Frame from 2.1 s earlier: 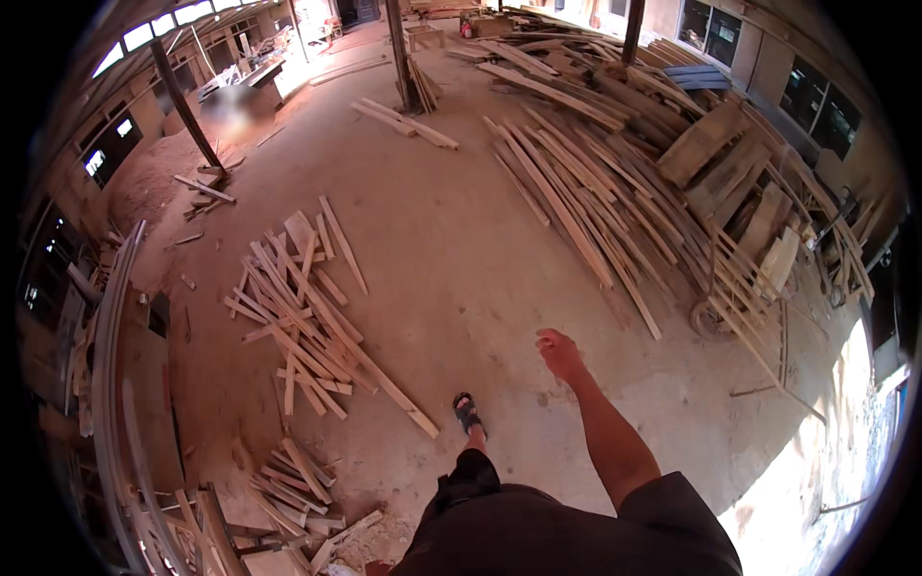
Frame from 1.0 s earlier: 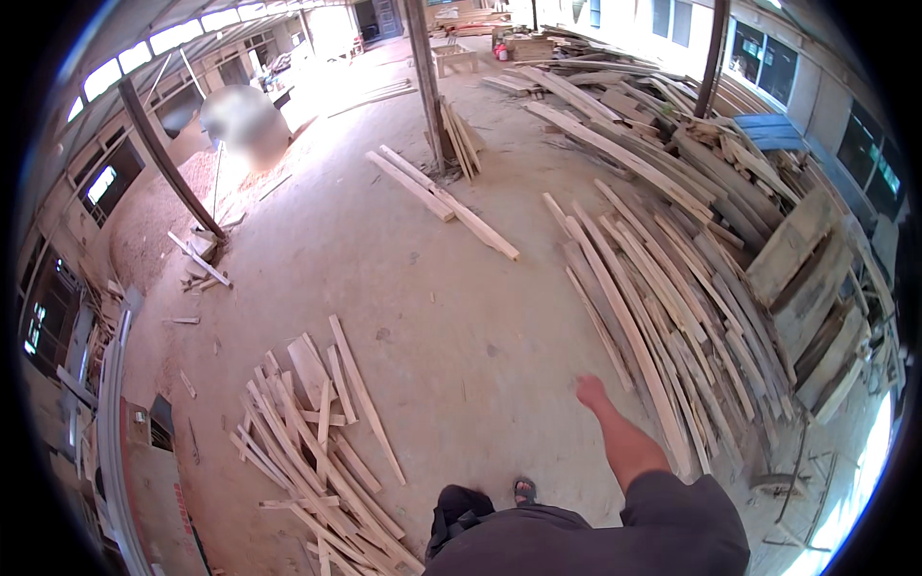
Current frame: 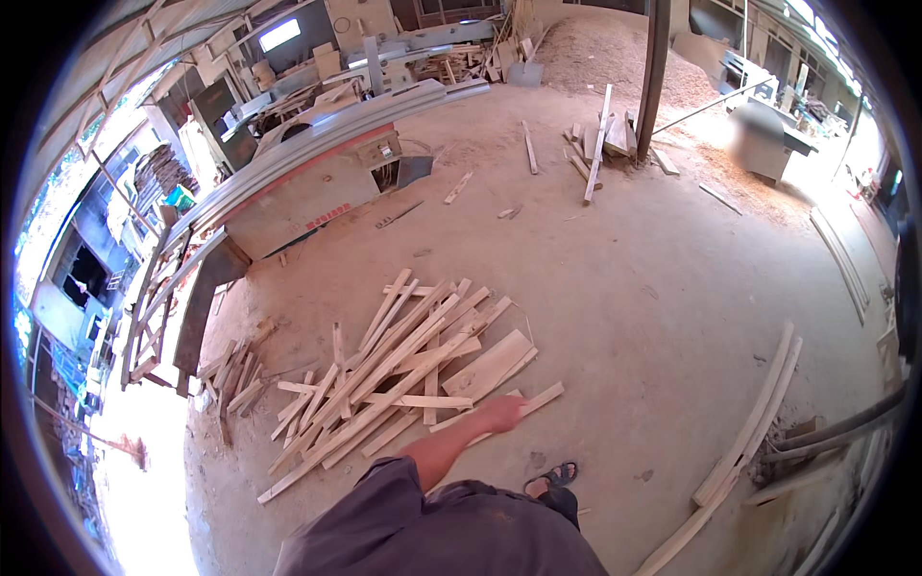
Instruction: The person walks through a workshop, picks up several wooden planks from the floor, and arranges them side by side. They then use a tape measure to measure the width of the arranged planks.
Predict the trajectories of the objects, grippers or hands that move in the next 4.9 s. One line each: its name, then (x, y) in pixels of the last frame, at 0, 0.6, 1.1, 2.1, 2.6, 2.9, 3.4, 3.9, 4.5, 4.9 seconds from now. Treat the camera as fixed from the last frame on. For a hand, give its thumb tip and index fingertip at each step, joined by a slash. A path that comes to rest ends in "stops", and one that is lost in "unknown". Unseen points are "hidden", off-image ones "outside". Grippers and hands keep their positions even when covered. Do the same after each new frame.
left hand: (523, 413)/(527, 406) (533, 407)/(532, 409) (703, 213)/(699, 213) (754, 202)/(751, 202) (789, 187)/(785, 187) (776, 191)/(772, 193) (801, 176)/(799, 175) (828, 185)/(824, 186) (830, 196)/(827, 199) (827, 212)/(823, 215)
right hand: (614, 534)/(613, 530) (735, 351)/(732, 343) (720, 454)/(718, 457) (799, 313)/(796, 316) (821, 281)/(820, 284) (845, 243)/(844, 246) (833, 241)/(832, 245) (841, 232)/(840, 236) (845, 216)/(844, 220) (841, 204)/(839, 206)

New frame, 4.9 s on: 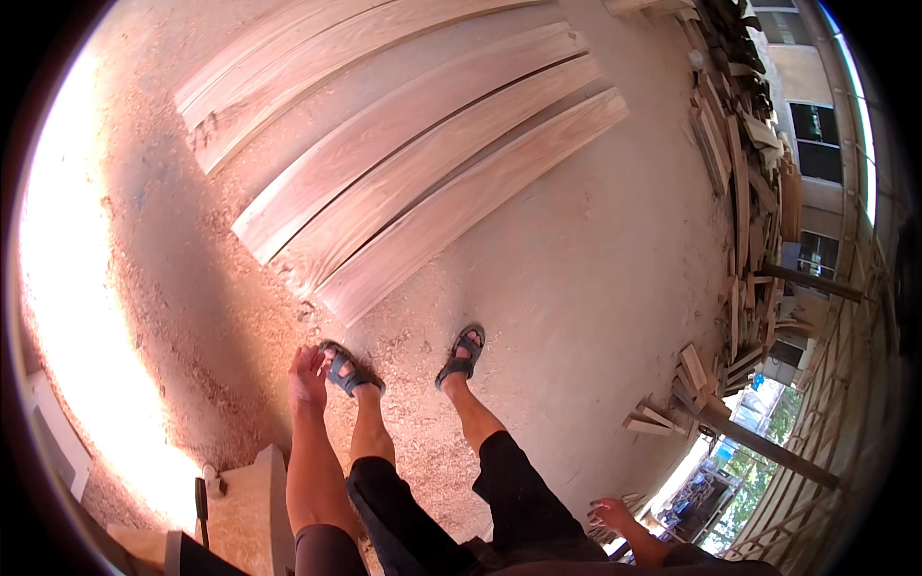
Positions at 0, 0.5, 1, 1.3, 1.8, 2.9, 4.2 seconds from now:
long pale wooden plank: (473, 196) (473, 196) (544, 254) (584, 278) (614, 283) (600, 282) (601, 265)
left hand: (303, 349)/(306, 345) (326, 300)/(332, 301) (470, 420)/(443, 399) (553, 457)/(540, 444) (581, 483)/(589, 460) (599, 426)/(562, 413) (588, 427)/(572, 425)
right hand: (594, 514)/(589, 508) (570, 501)/(566, 498) (500, 388)/(479, 389) (558, 389)/(529, 385) (588, 409)/(570, 412) (604, 422)/(578, 418) (611, 458)/(605, 427)

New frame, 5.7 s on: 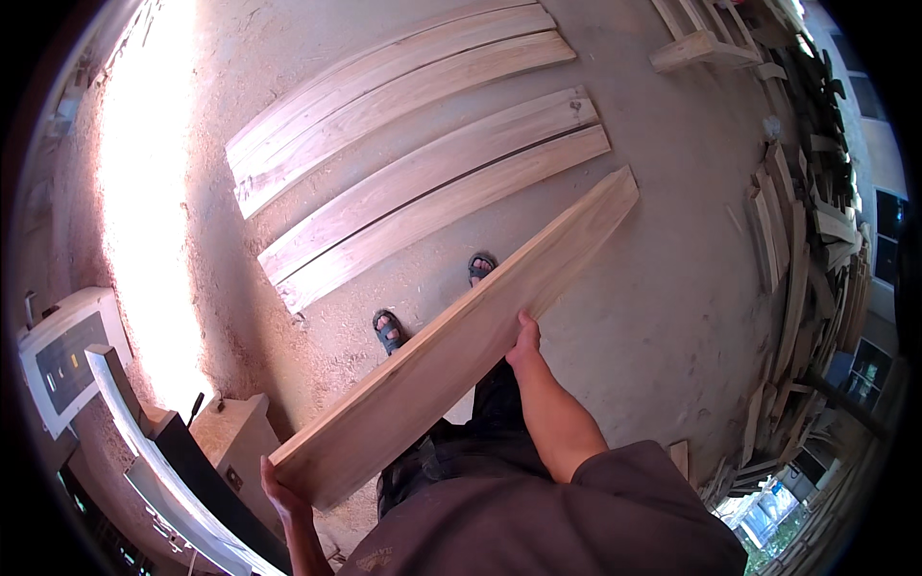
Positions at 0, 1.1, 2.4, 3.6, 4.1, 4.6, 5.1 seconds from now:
long pale wooden plank: (473, 336) (474, 330) (438, 263) (431, 257) stops
long pale wooden plank with a knot at one end: (425, 164) (425, 164) (425, 164) (409, 176) (406, 202) (441, 180) (392, 204)
left hand: (261, 461)/(281, 449) (280, 454)/(298, 452) (309, 313)/(307, 320) (377, 242)/(355, 224) (364, 227)/(361, 219) stops
right hand: (522, 309)/(513, 310) (545, 293)/(527, 290) (459, 256)/(460, 260) (410, 166)/(409, 160) (433, 204)/(423, 191) (469, 185)/(457, 167) (473, 172)/(461, 163)

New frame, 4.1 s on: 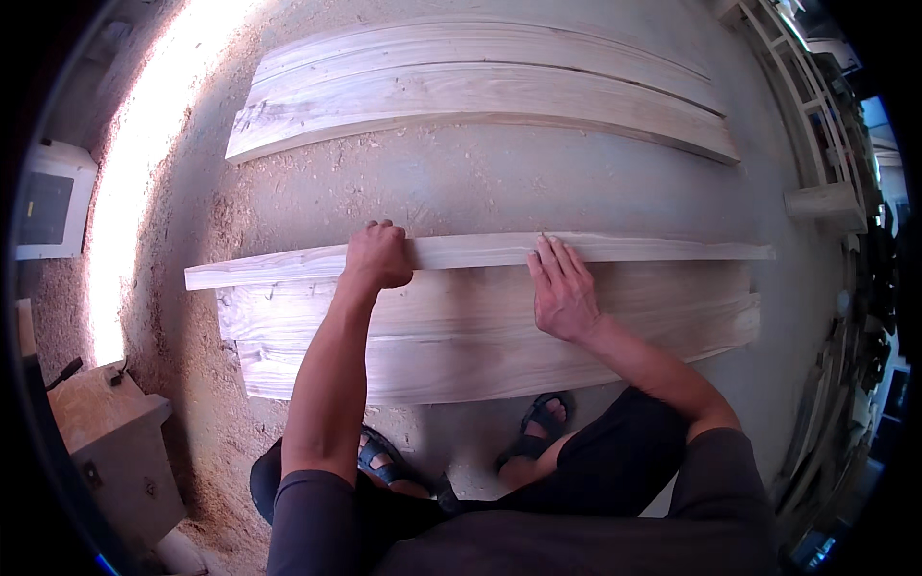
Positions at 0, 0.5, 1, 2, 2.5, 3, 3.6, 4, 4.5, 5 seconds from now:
long pale wooden plank with a knot at one end: (490, 253) (530, 236) (475, 236) (451, 232) (463, 226) (501, 230) (497, 217) (443, 212) (434, 214) (435, 225)
left hand: (396, 261)/(397, 244) (396, 259)/(407, 239) (401, 259)/(405, 245) (378, 271)/(382, 237) (418, 294)/(418, 248) (365, 271)/(390, 239) (348, 244)/(360, 208) (344, 243)/(312, 256) (342, 240)/(338, 238) (326, 266)/(341, 254)
right hand: (545, 279)/(541, 245) (610, 274)/(612, 231) (621, 253)/(609, 230) (594, 246)/(586, 220) (568, 207)/(573, 186) (600, 282)/(600, 239) (595, 217)/(585, 195) (612, 218)/(598, 192) (668, 223)/(678, 219) (646, 209)/(647, 215)

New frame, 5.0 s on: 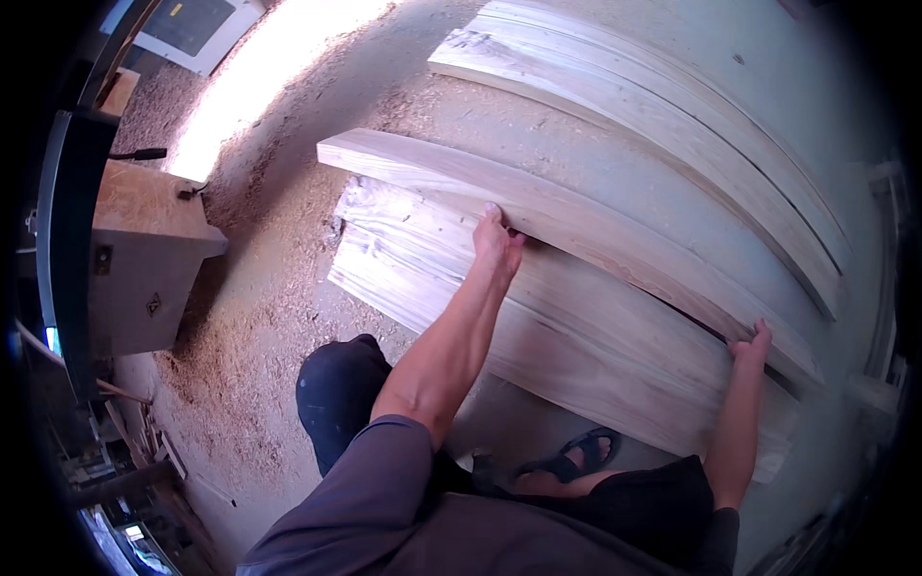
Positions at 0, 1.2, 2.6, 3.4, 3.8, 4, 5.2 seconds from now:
long pale wooden plank with a knot at one end: (583, 228) (542, 478) (626, 482) (632, 473) (568, 448) stops
left hand: (494, 202)/(510, 200) (395, 403)/(396, 405) (458, 407)/(460, 400) (468, 426)/(468, 426) (459, 567)/(449, 531) outside/(415, 559) (166, 487)/(165, 464)
right hand: (762, 318)/(756, 324) (713, 562)/(713, 554) (670, 511)/(671, 500) (667, 507)/(663, 505) outside outside outside

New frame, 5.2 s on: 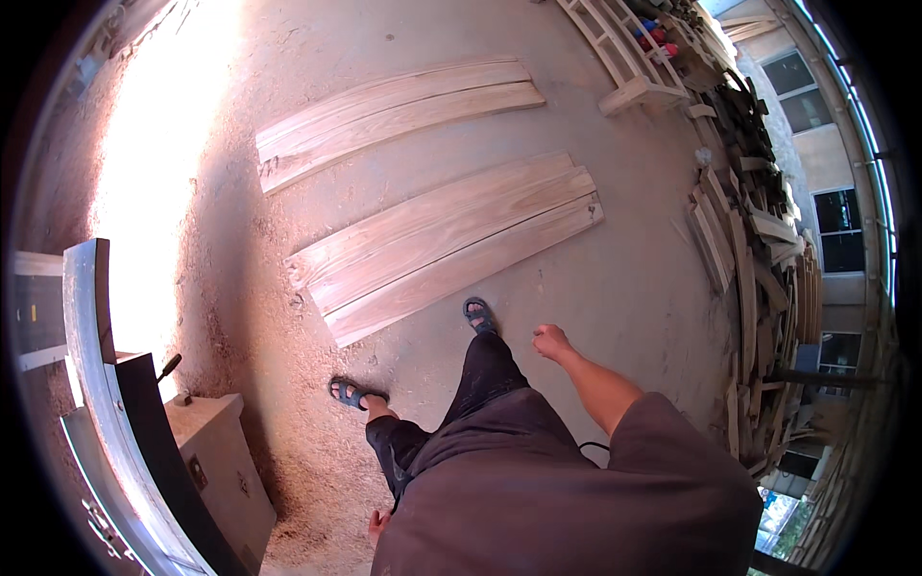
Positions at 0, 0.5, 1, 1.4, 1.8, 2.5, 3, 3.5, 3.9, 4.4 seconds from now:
left hand: (384, 514)/(368, 512) (221, 475)/(214, 465) (207, 455)/(200, 441) (243, 484)/(239, 475) (230, 442)/(226, 430) (191, 269)/(196, 252) (159, 269)/(160, 256) (159, 295)/(164, 286) (174, 177)/(182, 172) (154, 167)/(161, 164)
right hand: (534, 342)/(531, 335) (462, 425)/(457, 414) (428, 446)/(426, 439) (332, 428)/(332, 414) (414, 468)/(417, 460) (380, 469)/(384, 465) (342, 428)/(343, 423) (326, 327)/(330, 321) (309, 391)/(313, 390) (256, 310)/(266, 308)

